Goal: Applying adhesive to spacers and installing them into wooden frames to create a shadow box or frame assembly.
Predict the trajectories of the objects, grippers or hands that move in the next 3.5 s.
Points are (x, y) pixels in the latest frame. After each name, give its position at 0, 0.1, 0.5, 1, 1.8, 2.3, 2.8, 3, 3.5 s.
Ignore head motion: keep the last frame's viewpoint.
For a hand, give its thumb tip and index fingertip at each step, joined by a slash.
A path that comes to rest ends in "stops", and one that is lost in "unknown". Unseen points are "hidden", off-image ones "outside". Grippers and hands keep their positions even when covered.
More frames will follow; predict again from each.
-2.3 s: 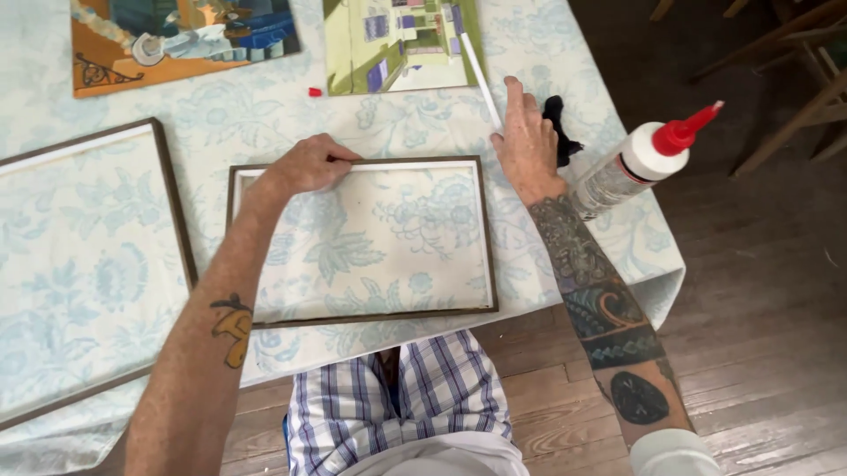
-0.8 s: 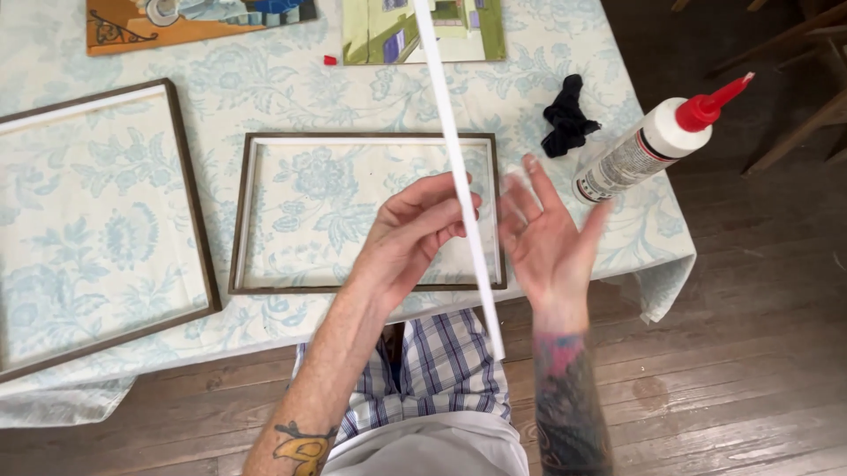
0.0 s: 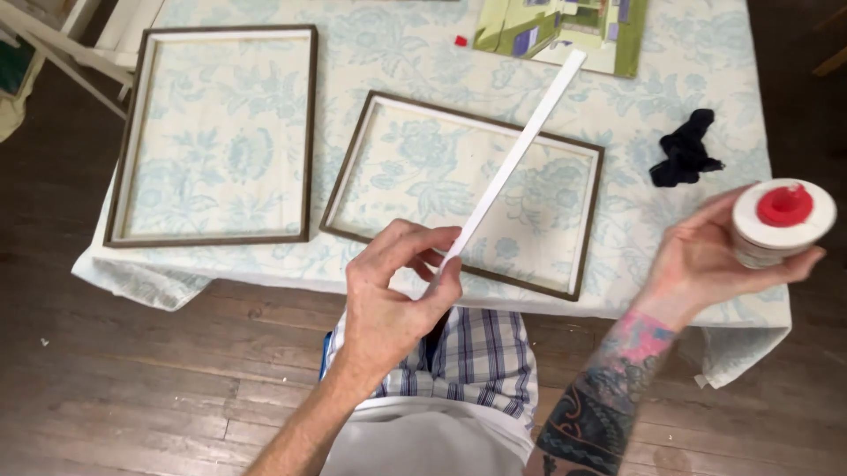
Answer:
long white spacer strip: (472, 222) (469, 228) (445, 206) (457, 224) (444, 210) (462, 218) stops
white glue bottle with red nozzle: (776, 231) (779, 243) (726, 246) outside (698, 351) (573, 281) (578, 283) (591, 285) (580, 284)
left hand: (455, 265)/(461, 238) (455, 269)/(458, 242) (442, 230)/(453, 210) (456, 213)/(468, 183) (437, 182)/(449, 143) (453, 181)/(459, 144) (454, 175)/(460, 140) stops
right hand: (806, 264)/(775, 197) (819, 276)/(787, 211) (815, 263)/(797, 192) (810, 262)/(798, 274) (736, 372)/(743, 283) (639, 287)/(641, 217) (643, 278)/(645, 221) (661, 286)/(673, 237) (649, 279)/(645, 225)

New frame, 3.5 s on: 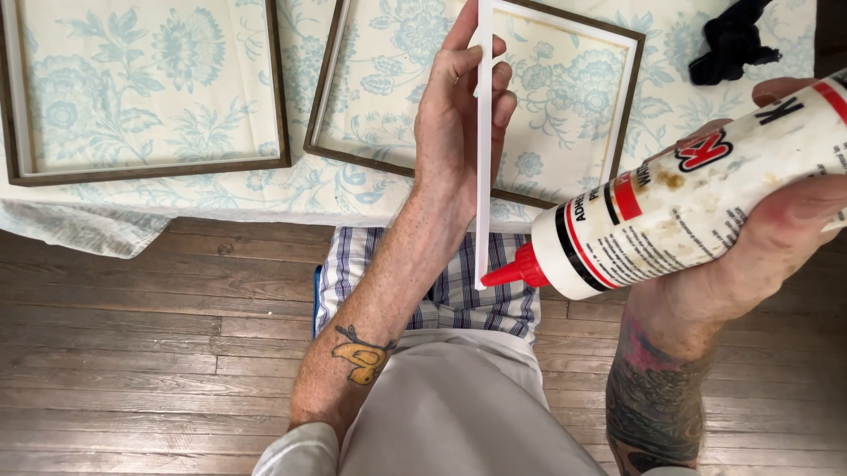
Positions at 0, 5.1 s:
long white spacer strip: (484, 119) (464, 185)
white glue bottle with red nozzle: (686, 202) outside
left hand: (475, 57)/(476, 5) (464, 169)/(476, 129)
right hand: (833, 193)/(776, 115) outside

